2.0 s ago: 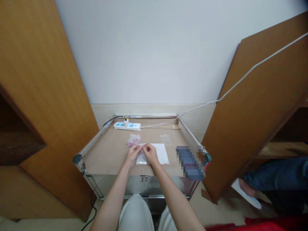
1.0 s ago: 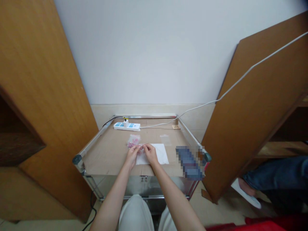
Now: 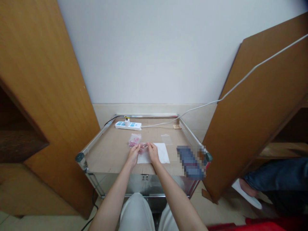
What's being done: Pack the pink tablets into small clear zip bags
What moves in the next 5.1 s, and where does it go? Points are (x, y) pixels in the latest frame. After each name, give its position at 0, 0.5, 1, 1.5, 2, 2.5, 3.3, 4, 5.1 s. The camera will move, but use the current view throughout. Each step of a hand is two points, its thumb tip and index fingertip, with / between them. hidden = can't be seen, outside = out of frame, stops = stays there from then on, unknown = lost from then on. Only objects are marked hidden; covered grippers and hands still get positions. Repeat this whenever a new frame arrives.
small clear zip bag: (143, 151) (145, 147) (147, 140) (164, 137) stops
small clear zip bag: (135, 139) (135, 139) (135, 139) (135, 139) (135, 139) (135, 139) (137, 138) (136, 138) (143, 143)
left hand: (142, 145)/(143, 145) (139, 144)/(140, 144) (137, 144)/(138, 143) (139, 145)/(139, 144) (140, 146)/(141, 145) (141, 147)/(142, 145) (138, 141)/(137, 136) (134, 137)/(134, 137) unknown
right hand: (148, 143)/(145, 146) (149, 143)/(149, 141) (155, 140)/(153, 139) (167, 135)/(166, 133) (168, 138)/(166, 134) (160, 140)/(159, 136) (155, 147)/(152, 142) (155, 147)/(152, 142) (151, 144)/(149, 146)

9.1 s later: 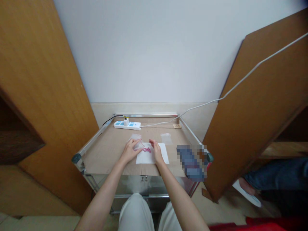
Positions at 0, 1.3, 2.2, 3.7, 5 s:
small clear zip bag: (144, 146) (146, 147) (145, 148) (146, 156) (145, 159)
left hand: (142, 149)/(142, 140) (147, 154)/(147, 143) (144, 142)/(142, 139) (142, 147)/(142, 148) (145, 149)/(145, 149)
right hand: (155, 141)/(150, 140) (155, 140)/(149, 140) (151, 144)/(150, 146) (149, 146)/(148, 147) (145, 149)/(145, 150)

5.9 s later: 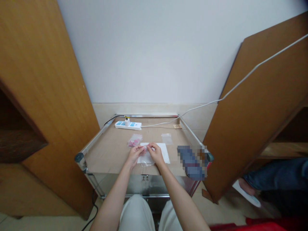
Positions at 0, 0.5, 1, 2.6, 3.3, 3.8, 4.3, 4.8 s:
small clear zip bag: (146, 157) (146, 155) (147, 154) (163, 137) (165, 137) (164, 136) (167, 138) (167, 138)
left hand: (144, 148)/(144, 148) (144, 147)/(144, 147) (143, 147)/(143, 148) (142, 146)/(143, 146) (142, 146)/(143, 146) (142, 146)/(143, 145) (142, 146)/(143, 145) (136, 146)/(135, 139)
right hand: (149, 147)/(148, 149) (150, 145)/(147, 148) (151, 144)/(148, 147) (166, 135)/(166, 131) (169, 138)/(167, 133) (163, 138)/(163, 131) (156, 144)/(155, 139) (156, 146)/(154, 140)

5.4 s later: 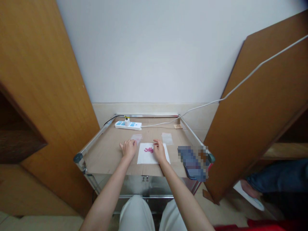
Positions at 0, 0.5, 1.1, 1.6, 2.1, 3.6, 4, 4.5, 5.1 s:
small clear zip bag: (136, 140) (136, 139) (135, 140) (143, 140) (143, 143) (144, 144) (145, 144) (146, 146) (143, 146)
left hand: (136, 142)/(136, 143) (136, 142)/(136, 143) (131, 135)/(131, 136) (134, 137)/(135, 137) unknown
right hand: (156, 146)/(153, 141) (156, 146)/(154, 141) (156, 144)/(155, 139) (154, 143)/(152, 141) (150, 145)/(148, 144) (150, 148)/(150, 150) (152, 147)/(152, 149) (153, 147)/(148, 145) (149, 147)/(147, 146)

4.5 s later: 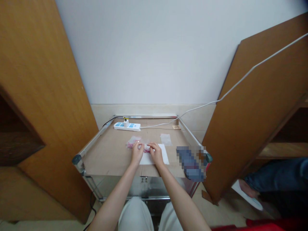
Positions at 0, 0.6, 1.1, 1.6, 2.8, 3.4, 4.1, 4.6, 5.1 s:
left hand: (142, 145)/(143, 146) (138, 144)/(138, 140) (142, 155)/(142, 139) (145, 154)/(145, 144) (149, 154)/(149, 146) (148, 151)/(147, 144) (148, 147)/(146, 140) (147, 149)/(147, 141) (149, 152)/(148, 144)
right hand: (151, 148)/(147, 146) (148, 148)/(146, 146) (146, 149)/(146, 148) (146, 149)/(146, 148) (154, 142)/(148, 143) (155, 142)/(149, 142) (151, 143)/(147, 145) (155, 142)/(150, 143) (155, 142)/(150, 143)

